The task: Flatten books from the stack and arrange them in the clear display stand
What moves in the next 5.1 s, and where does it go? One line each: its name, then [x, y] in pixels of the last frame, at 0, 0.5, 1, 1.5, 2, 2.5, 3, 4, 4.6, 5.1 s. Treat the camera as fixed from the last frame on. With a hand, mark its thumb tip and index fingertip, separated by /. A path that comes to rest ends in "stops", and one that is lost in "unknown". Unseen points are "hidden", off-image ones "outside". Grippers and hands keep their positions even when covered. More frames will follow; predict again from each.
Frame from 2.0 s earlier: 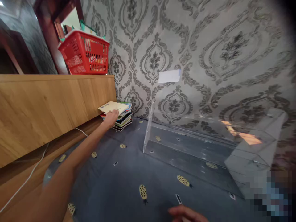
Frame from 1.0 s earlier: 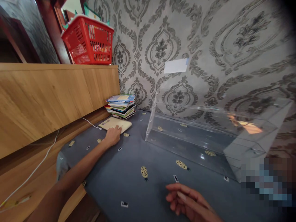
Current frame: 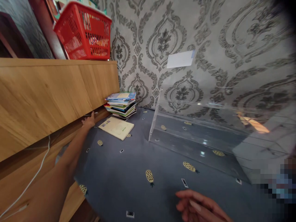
cream and green paperback book: [117, 128] [118, 129] [121, 140] [135, 160] [180, 210] outside outside outside outside outside
white charging cable: [86, 115] [94, 114] [94, 114] [94, 114] [94, 114] [94, 114] [94, 114] [94, 114] [94, 114] hidden
left hand: [94, 120]/[93, 112] [115, 125]/[112, 122] [117, 132]/[117, 127] [130, 149]/[128, 142] [166, 179]/[168, 167] [186, 175]/[195, 174] [180, 174]/[187, 170] [169, 158]/[174, 154] [173, 160]/[176, 157] [205, 189]/[216, 191]

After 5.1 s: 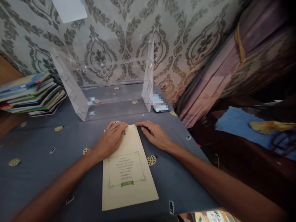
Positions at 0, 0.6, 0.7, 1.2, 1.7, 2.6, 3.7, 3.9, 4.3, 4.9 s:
cream and green paperback book: [126, 162] [126, 162] [126, 161] [125, 161] [124, 149] [125, 147] [123, 141] [123, 140] [123, 139] [124, 136]
left hand: [122, 132]/[129, 128] [128, 133]/[135, 127] [128, 134]/[136, 129] [139, 154]/[141, 137] [137, 142]/[140, 129] [145, 168]/[144, 136] [131, 126]/[136, 120] [131, 125]/[136, 119] [132, 133]/[139, 132] [134, 159]/[145, 161]
right hand: [143, 128]/[134, 126] [142, 128]/[132, 123] [142, 128]/[132, 124] [140, 131]/[132, 126] [138, 126]/[130, 122] [140, 127]/[132, 123] [138, 120]/[130, 114] stops

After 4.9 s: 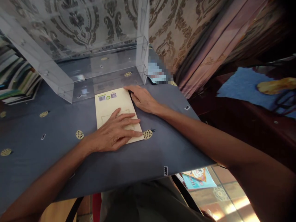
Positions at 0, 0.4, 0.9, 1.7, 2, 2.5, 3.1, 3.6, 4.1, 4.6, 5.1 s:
cream and green paperback book: [117, 115] [117, 115] [115, 118] [111, 120] [112, 119] [113, 118] [116, 117] [118, 120] stops
left hand: [130, 135]/[142, 136] [130, 139]/[142, 138] [130, 141]/[141, 140] [102, 136]/[111, 125] [102, 138]/[111, 125] [103, 137]/[110, 124] [133, 135]/[141, 121] [132, 107]/[131, 94] [131, 107]/[132, 94] [126, 102]/[132, 94] [124, 102]/[130, 95]
right hand: [132, 94]/[122, 90] [131, 95]/[122, 91] [128, 115]/[121, 109] [107, 175]/[96, 161] [115, 174]/[105, 159] [143, 159]/[131, 147] [144, 157]/[133, 147] [143, 156]/[136, 148] unknown

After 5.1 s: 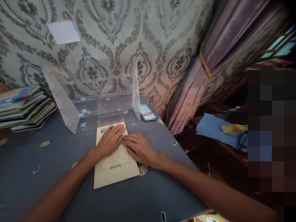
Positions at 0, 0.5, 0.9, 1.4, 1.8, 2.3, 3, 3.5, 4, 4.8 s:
cream and green paperback book: [114, 153] [108, 156] [109, 156] [108, 156] [109, 156] [109, 156] [110, 156] [109, 154] [109, 156] [108, 160]
left hand: [122, 135]/[126, 129] [120, 140]/[125, 134] [120, 141]/[125, 135] [121, 133]/[124, 128] [121, 130]/[125, 124] [122, 130]/[123, 122] [122, 131]/[124, 122] [121, 136]/[125, 130] [117, 148]/[122, 141] [118, 148]/[122, 143]
right hand: [125, 146]/[122, 145] [125, 156]/[123, 155] [125, 156]/[123, 156] [130, 133]/[125, 122] [132, 131]/[128, 119] [133, 131]/[130, 117] [133, 132]/[128, 117] [131, 135]/[123, 124] [130, 191]/[120, 170] [122, 192]/[119, 194]

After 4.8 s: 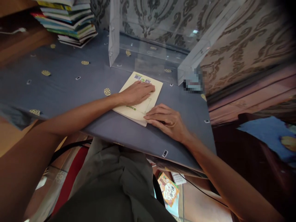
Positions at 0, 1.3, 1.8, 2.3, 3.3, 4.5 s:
cream and green paperback book: [139, 97] [138, 99] [135, 98] [132, 105] [128, 129] [159, 84]
left hand: [150, 94]/[154, 94] [143, 89]/[144, 84] [138, 83]/[139, 78] [138, 88]/[141, 82] [135, 113]/[143, 104] [138, 60]/[142, 67]
right hand: [147, 121]/[142, 121] [150, 116]/[144, 112] [158, 87]/[156, 80] [155, 100]/[157, 89] [135, 146]/[135, 138] [210, 52]/[187, 72]

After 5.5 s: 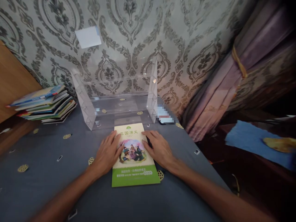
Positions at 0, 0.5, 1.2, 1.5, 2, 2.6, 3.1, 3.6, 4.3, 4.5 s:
right hand: [145, 140]/[141, 135] [144, 139]/[139, 133] [129, 138]/[124, 131] [140, 132]/[134, 129] [139, 132]/[134, 129] [144, 141]/[137, 139] [153, 180]/[147, 176] [155, 181]/[146, 182] [139, 161]/[130, 159] [134, 143]/[128, 141]

